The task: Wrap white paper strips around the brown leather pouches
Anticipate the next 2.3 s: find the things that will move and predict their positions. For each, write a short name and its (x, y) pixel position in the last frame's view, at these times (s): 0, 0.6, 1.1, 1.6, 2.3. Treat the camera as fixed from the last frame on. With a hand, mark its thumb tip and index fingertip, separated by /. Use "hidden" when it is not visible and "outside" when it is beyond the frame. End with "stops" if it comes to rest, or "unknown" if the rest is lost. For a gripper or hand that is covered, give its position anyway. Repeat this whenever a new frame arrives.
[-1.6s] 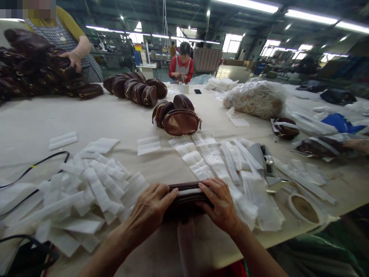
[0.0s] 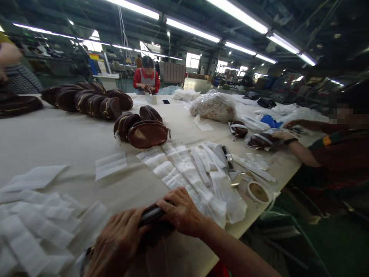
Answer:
brown leather pouch: (141, 229) (146, 229) (150, 230) (142, 230) (138, 234)
narrow white paper strip: (144, 217) (149, 218) (154, 219) (148, 223) (144, 225)
right hand: (159, 219)/(157, 204) (243, 180)/(239, 176) (230, 174)/(232, 178) (160, 174)/(165, 171) (153, 169)/(153, 169)

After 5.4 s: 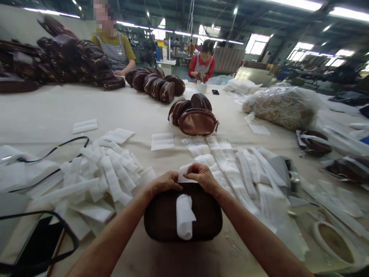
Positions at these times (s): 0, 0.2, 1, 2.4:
wide white paper strip: (184, 212) (185, 208) (188, 230) (185, 227)
left hand: (185, 191)/(184, 187) (187, 187)/(184, 186) (184, 185)/(182, 185) (173, 232)/(190, 222)
right hand: (183, 176)/(189, 175) (185, 189)/(185, 187) (198, 235)/(185, 229) (190, 238)/(183, 231)

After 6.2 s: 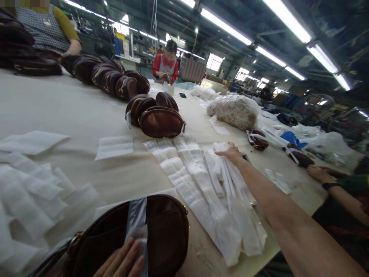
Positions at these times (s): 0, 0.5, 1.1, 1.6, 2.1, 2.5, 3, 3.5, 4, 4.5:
brown leather pouch: hidden hidden (134, 249) (137, 247) (133, 244) (133, 242) (134, 238) (131, 241) stops
wide white paper strip: hidden hidden (134, 274) (138, 252) (137, 262) (136, 264) (139, 261) (134, 267) stops
long white paper strip: hidden (239, 179) outside outside (159, 269) hidden hidden hidden hidden hidden
right hand: (216, 153)/(228, 143) (228, 170)/(234, 165) (227, 262)/(224, 249) outside (161, 276)/outside (172, 266)/(160, 258) (169, 268)/(155, 262) outside outside outside

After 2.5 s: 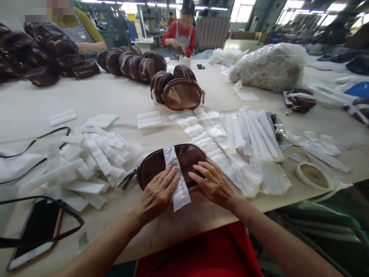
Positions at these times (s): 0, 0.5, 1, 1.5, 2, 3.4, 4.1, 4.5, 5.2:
wide white paper strip: (176, 178) (178, 178) (176, 178) (177, 177) (177, 177) (177, 176) (175, 179) (172, 167) (172, 162)
left hand: (171, 185)/(180, 176) (173, 187)/(183, 177) (171, 189)/(180, 176) (170, 187)/(178, 182) (168, 186)/(175, 187) (179, 188)/(184, 182) (178, 189)/(183, 182) (168, 195)/(180, 185) (174, 191)/(182, 182)
right hand: (200, 184)/(191, 176) (198, 184)/(188, 177) (189, 190)/(181, 191) (192, 190)/(182, 191) (188, 196)/(180, 196) (193, 209)/(187, 210) (192, 208)/(184, 215) (182, 173)/(176, 179) (177, 166)/(179, 174)

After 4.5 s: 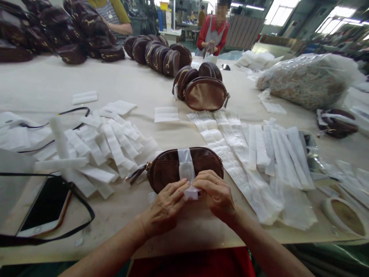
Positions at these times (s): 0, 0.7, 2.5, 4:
brown leather pouch: (186, 170) (183, 171) (170, 170) (188, 171)
left hand: (177, 203)/(192, 195) (185, 200)/(194, 191) (185, 196)/(196, 191) (183, 199)/(193, 192)
right hand: (199, 184)/(192, 190) (191, 172)/(192, 181) unknown

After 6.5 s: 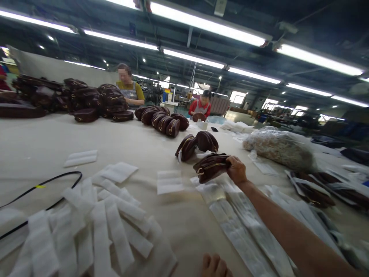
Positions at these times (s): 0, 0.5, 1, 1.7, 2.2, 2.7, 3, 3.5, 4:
brown leather pouch: (213, 167) outside outside outside outside outside outside outside outside
narrow white paper strip: hidden hidden hidden hidden (93, 231) (217, 243) outside outside outside
right hand: (227, 165)/(223, 165) outside outside outside outside outside/(279, 272) outside outside outside

